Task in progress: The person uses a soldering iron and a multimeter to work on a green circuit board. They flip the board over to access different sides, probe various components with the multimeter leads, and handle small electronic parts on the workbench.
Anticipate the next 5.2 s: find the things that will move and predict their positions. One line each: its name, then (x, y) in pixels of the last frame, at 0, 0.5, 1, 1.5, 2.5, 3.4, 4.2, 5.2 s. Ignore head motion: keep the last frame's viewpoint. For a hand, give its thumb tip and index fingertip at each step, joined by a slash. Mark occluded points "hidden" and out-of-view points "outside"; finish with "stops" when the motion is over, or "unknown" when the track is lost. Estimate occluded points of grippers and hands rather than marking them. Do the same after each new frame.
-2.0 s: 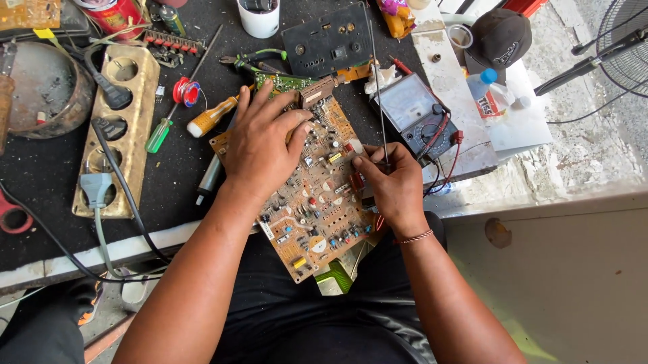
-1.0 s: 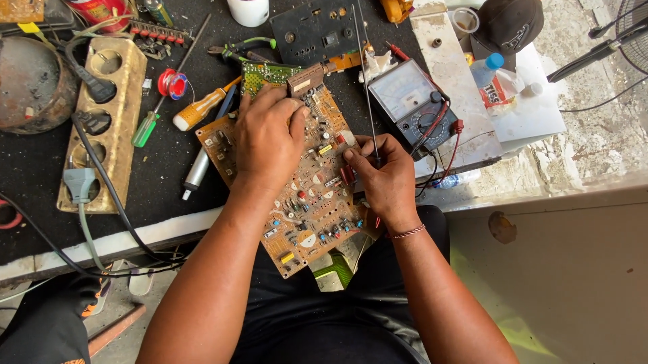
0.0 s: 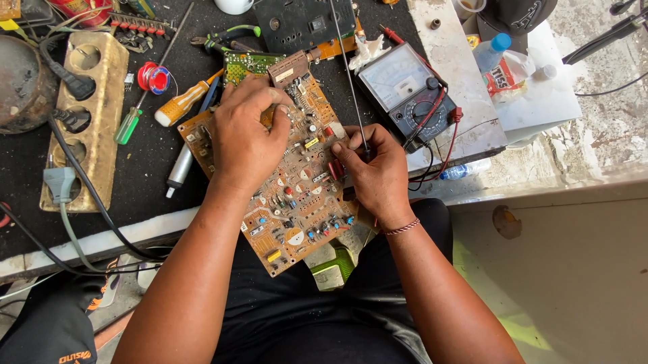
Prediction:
large brown circuit board: (275, 170) (274, 170) (277, 172) (277, 177) (278, 163) (302, 133) (295, 132) (295, 135)
long thin black-handled screwdriver: (359, 119) (359, 118) (371, 112) (383, 118) (401, 164) (396, 187) (446, 263) (407, 244)
left hand: (280, 106)/(288, 104) (284, 109)/(270, 90) (270, 119)/(253, 96) (262, 237)/(230, 275) (258, 113)/(263, 85) (331, 201)/(331, 144) (321, 199)/(327, 151) (323, 200)/(327, 151)
right hand: (337, 141)/(351, 145) (337, 143)/(351, 147) (339, 143)/(357, 143) (357, 154)/(375, 157) (384, 208)/(396, 211) (391, 205)/(383, 212) (470, 295)/(464, 270) (443, 253)/(414, 239)

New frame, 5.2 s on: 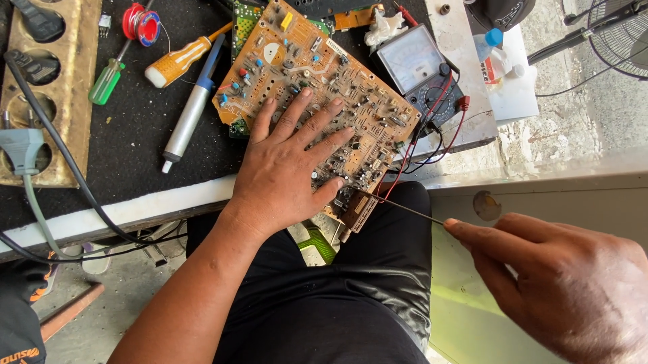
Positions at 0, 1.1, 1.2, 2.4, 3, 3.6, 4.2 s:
long thin black-handled screwdriver: (440, 222) (456, 203) (454, 200) (423, 197) (423, 204) (398, 197) (399, 201)
left hand: (344, 178)/(352, 126) (347, 173)/(356, 126) (348, 173)/(357, 126) (343, 174)/(357, 127) (344, 175)/(356, 128) (348, 174)/(357, 123) (348, 193)/(361, 153)
right hand: (478, 230)/(448, 218) (478, 217)/(462, 204) (476, 213)/(462, 200) (445, 201)/(431, 195) (442, 211)/(431, 198) (412, 210)/(404, 191) (412, 214)/(404, 195)

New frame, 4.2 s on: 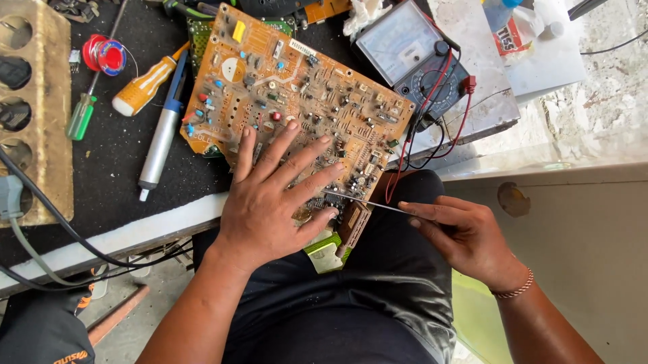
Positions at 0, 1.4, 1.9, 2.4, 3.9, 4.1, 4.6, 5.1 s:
large brown circuit board: (298, 109) (290, 121) (288, 130) stops
long thin black-handled screwdriver: (397, 209) (404, 215) (418, 214) (465, 244) (458, 286) (455, 295) (445, 321) (446, 329)
small black IC chip: hidden hidden (327, 194) (341, 258) (348, 297) (347, 300) (344, 313) (341, 330)
left hand: (334, 207)/(342, 164) (339, 204)/(345, 192) (325, 194)/(323, 184) (334, 267)/(340, 252) (341, 307)/(339, 287) (343, 311)/(342, 291) (337, 314)/(336, 301) (336, 328)/(332, 320)
right hand: (413, 224)/(401, 203) (366, 242)/(372, 214) (374, 240)/(380, 202) (363, 285)/(364, 254) (355, 315)/(356, 302) (350, 321)/(357, 294) (347, 337)/(347, 310) (348, 354)/(345, 330)

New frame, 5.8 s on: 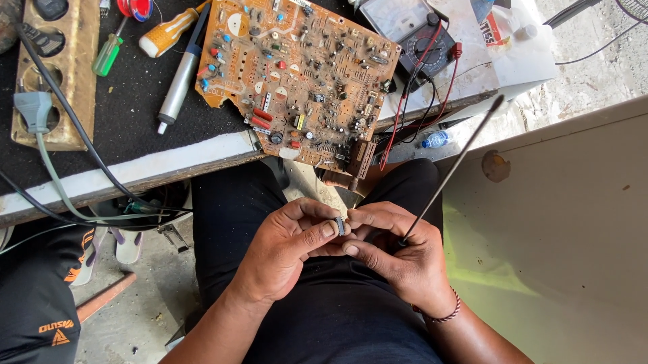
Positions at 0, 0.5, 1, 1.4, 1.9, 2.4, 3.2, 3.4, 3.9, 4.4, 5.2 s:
large brown circuit board: (297, 79) (297, 79) (297, 79) (297, 79) (297, 79) (300, 78) (289, 69) (293, 61) (297, 71) (300, 70) (301, 64)
long thin black-handled screwdriver: (431, 199) (429, 197) (426, 188) (442, 176) (460, 162) (401, 141) (404, 123) (415, 127) (427, 128) (436, 126) (436, 130)
left hand: (330, 227)/(334, 218) (336, 229)/(339, 217) (323, 207)/(325, 180) outside outside (183, 22)/(175, 10) (224, 89)/(191, 52) (201, 88)/(194, 65) (196, 92)/(186, 76) (198, 93)/(166, 72) (197, 93)/(168, 72)
right hand: (348, 248)/(350, 216) (350, 242)/(353, 227) (357, 227)/(352, 213) (377, 200)/(372, 183) (393, 183)/(386, 168) (371, 165)/(374, 142) (363, 164)/(372, 135) (368, 168)/(380, 135) (373, 171)/(386, 134) (382, 171)/(394, 135) (382, 174)/(395, 137)

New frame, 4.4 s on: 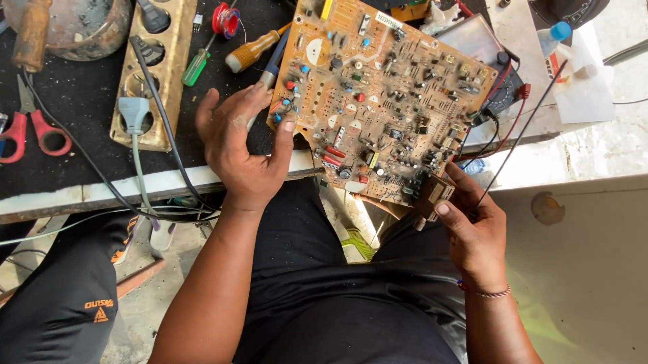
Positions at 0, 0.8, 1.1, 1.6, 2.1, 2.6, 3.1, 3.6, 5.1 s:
large brown circuit board: (381, 103) (382, 98) (389, 98) (393, 96) (394, 100) (394, 100) (395, 99) (391, 101) (384, 127)
long thin black-handled screwdriver: (501, 167) (501, 171) (501, 174) (496, 175) (495, 178) (496, 180) (495, 181) (497, 179) (522, 195)
left hand: (286, 118)/(265, 97) (286, 117)/(265, 97) (287, 120)/(266, 100) (289, 119)/(272, 101) (288, 119)/(273, 102) (281, 120)/(273, 102) (282, 120)/(275, 102) (290, 114)/(273, 99) (287, 117)/(277, 104)
right hand: (439, 204)/(452, 169) (439, 207)/(453, 171) (435, 208)/(454, 171) (431, 212)/(454, 173) (427, 212)/(452, 172) (430, 211)/(454, 171) (431, 213)/(454, 175) (430, 213)/(454, 175) (440, 235)/(464, 191)

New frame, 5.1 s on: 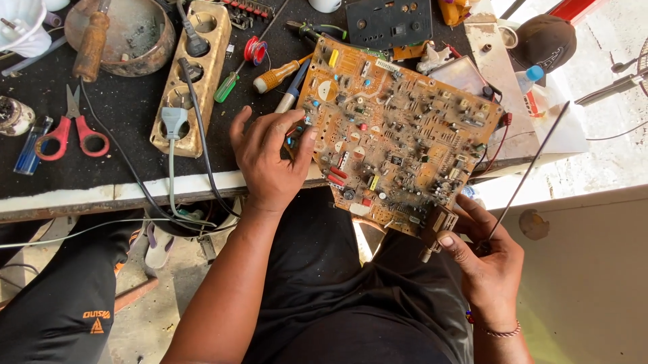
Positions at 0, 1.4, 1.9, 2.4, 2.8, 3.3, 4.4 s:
large brown circuit board: (395, 138) (417, 128) (419, 128) (412, 129) (393, 125) (373, 108) (338, 71)
long thin black-handled screwdriver: (511, 200) (545, 257) (542, 259) (536, 220) (500, 191) (500, 157) (471, 98)
left hand: (312, 127)/(304, 117) (302, 121)/(299, 124) (302, 121)/(297, 123) (302, 122)/(295, 127) (301, 124)/(293, 129) (303, 123)/(294, 108) (298, 114)/(272, 87)
right hand: (442, 237)/(462, 199) (441, 257)/(491, 203) (443, 258)/(492, 203) (448, 244)/(483, 198) (437, 223)/(461, 186) (445, 183)/(454, 163) (421, 130)/(424, 113)

